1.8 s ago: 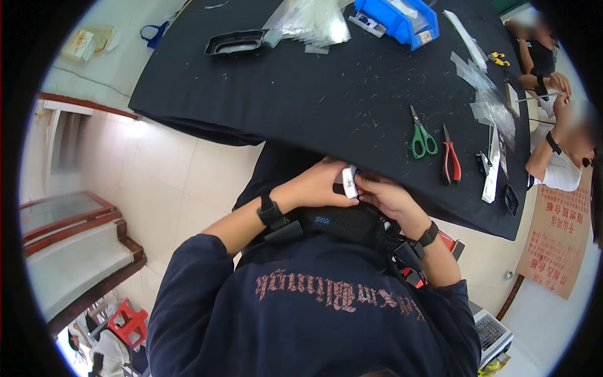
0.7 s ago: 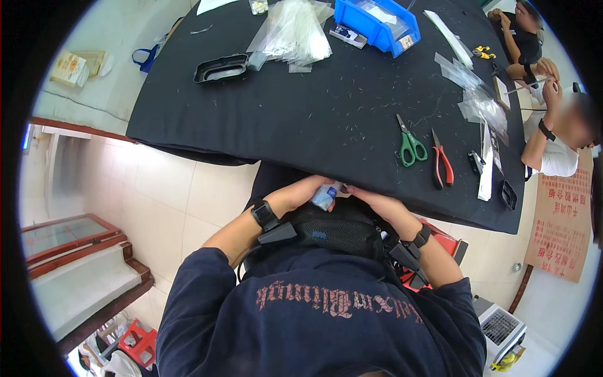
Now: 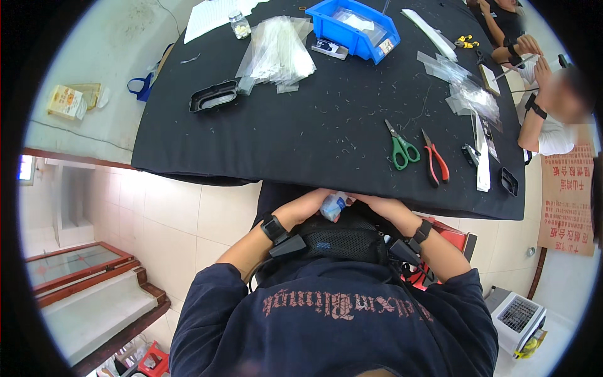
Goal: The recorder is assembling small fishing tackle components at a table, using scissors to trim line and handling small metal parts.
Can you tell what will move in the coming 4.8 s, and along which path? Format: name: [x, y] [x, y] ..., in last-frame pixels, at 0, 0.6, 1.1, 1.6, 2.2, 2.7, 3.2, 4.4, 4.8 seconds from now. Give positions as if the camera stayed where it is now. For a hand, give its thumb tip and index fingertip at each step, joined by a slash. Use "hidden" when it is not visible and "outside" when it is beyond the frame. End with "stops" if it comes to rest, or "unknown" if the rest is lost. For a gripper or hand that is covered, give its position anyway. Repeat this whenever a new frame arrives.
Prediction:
small blue and white tissue packet: [334, 205] [319, 202] [320, 203] [328, 201] [267, 208] [249, 257] [248, 240] hidden hidden
white paper tissue: hidden [349, 199] [365, 201] [359, 206] [369, 211] [379, 198] [378, 189] [428, 230] [417, 197]
left hand: [336, 185]/[349, 201] [324, 186]/[336, 198] [325, 195]/[331, 197] [332, 191]/[338, 195] [269, 212]/[274, 205] [253, 262]/[255, 254] [254, 249]/[253, 243] [248, 255]/[246, 243] [413, 224]/[420, 175]
right hand: [349, 192]/[348, 185] [371, 182]/[357, 181] [380, 171]/[366, 164] [346, 187]/[338, 176] [366, 202]/[363, 186] [380, 198]/[381, 184] [383, 184]/[377, 177] [424, 225]/[415, 216] [420, 214]/[422, 176]

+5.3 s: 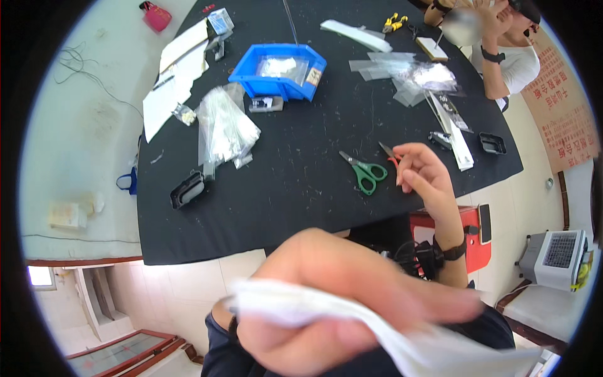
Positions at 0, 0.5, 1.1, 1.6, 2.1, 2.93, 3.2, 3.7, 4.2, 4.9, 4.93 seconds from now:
white paper tissue: [367, 325] [298, 347] [226, 356] hidden hidden [360, 242] [375, 243] hidden hidden [392, 340] [391, 340]
left hand: [376, 342]/[412, 342] outside outside outside outside [347, 242]/[346, 247] [312, 253]/[336, 250] [308, 244]/[334, 248] [324, 245]/[346, 251] [322, 237]/[345, 245] [321, 237]/[343, 244]
right hand: [403, 174]/[394, 148] [395, 182]/[386, 166] [403, 185]/[395, 173] [400, 191]/[391, 178] [397, 191]/[389, 178] [388, 301]/[363, 234] [400, 267]/[395, 238] [507, 355]/[502, 374] [523, 330]/[550, 328] outside [424, 375]/outside

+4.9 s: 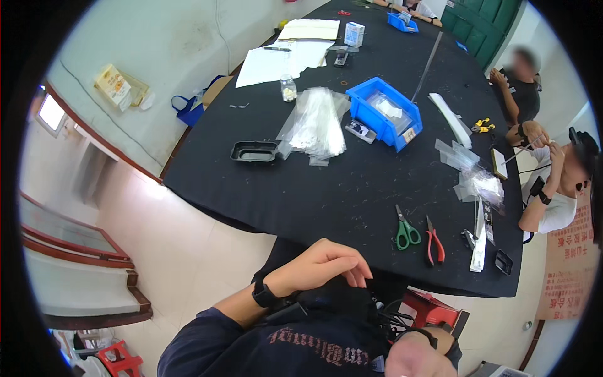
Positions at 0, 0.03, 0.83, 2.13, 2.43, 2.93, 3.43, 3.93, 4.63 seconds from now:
white paper tissue: [379, 364] [377, 364] [372, 228] hidden hidden [383, 262] [259, 288] hidden hidden
left hand: [357, 260]/[367, 275] [356, 259]/[366, 275] [361, 242]/[371, 229] outside [286, 373]/outside [367, 242]/[385, 237] [256, 286]/[262, 284] [248, 307]/[252, 303] [245, 299]/[247, 296]
right hand: outside outside [406, 256]/[402, 219] [430, 262]/[432, 256] [434, 265]/[433, 257] [387, 263]/[384, 252] [392, 281]/[385, 263] [443, 260]/[444, 245] [457, 277]/[457, 264]

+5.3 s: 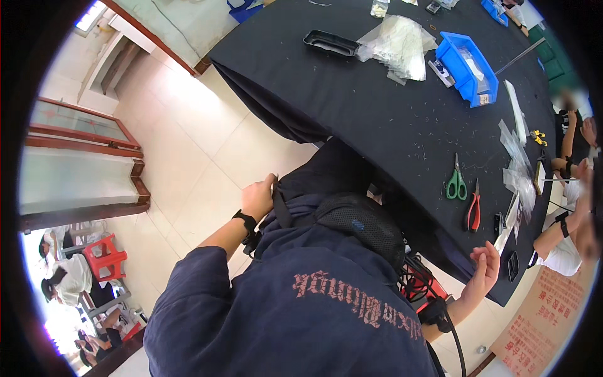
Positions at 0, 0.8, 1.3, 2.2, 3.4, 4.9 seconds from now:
white paper tissue: hidden [253, 231] [256, 213] hidden hidden hidden
left hand: [273, 190]/[274, 184] [259, 224]/[263, 209] [255, 216]/[255, 210] [259, 208]/[263, 206] [268, 203]/[267, 199] [274, 203]/[275, 187]
right hand: [484, 254]/[487, 242] [473, 247]/[476, 233] [477, 257]/[481, 243] [454, 274]/[454, 264] [458, 266]/[458, 256] [460, 261]/[459, 250]

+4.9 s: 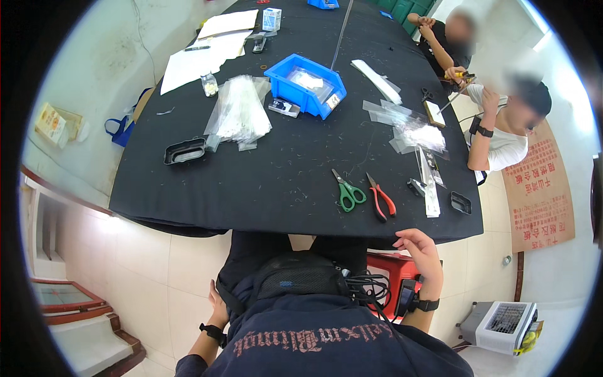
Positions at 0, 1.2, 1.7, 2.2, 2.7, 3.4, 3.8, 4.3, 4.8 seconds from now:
left hand: [233, 297]/[225, 283] [223, 299]/[225, 291] [228, 305]/[225, 291] [225, 317]/[225, 313] [332, 188]/[330, 179] [354, 161]/[348, 159] [358, 170]/[353, 167] stops
right hand: [406, 241]/[398, 234] [402, 246]/[395, 241] [403, 246]/[396, 242] [410, 246]/[401, 240] [384, 137]/[376, 133] [382, 137]/[379, 133] [364, 138]/[373, 142] [371, 135]/[376, 138] [377, 130]/[381, 135]

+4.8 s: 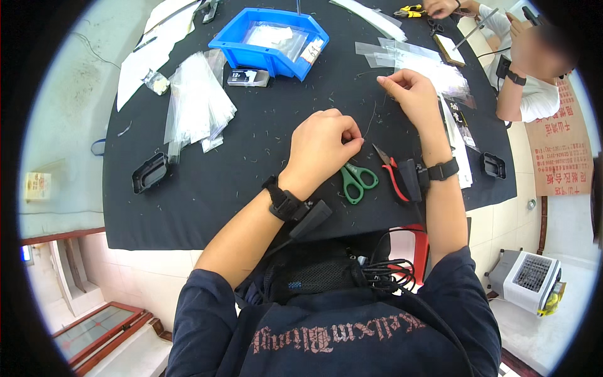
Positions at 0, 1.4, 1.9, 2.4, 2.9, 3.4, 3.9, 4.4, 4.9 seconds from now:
thin fishing line: [374, 113] [346, 89] [367, 114] [378, 117] [373, 109] [339, 101] stops
left hand: [358, 141]/[353, 137] [317, 90]/[330, 96] [357, 111]/[367, 116] [358, 112]/[386, 129] [364, 129]/[382, 121] [317, 85]/[325, 72] [325, 88]/[335, 75] [322, 89]/[330, 76] [315, 85]/[327, 70]
right hand: [381, 79]/[387, 83] [370, 112]/[364, 112] [427, 89]/[408, 96] [429, 69]/[417, 68] [395, 65]/[374, 69] [357, 116]/[359, 101] [356, 116]/[360, 105] [353, 118]/[359, 107] [355, 110]/[358, 103]

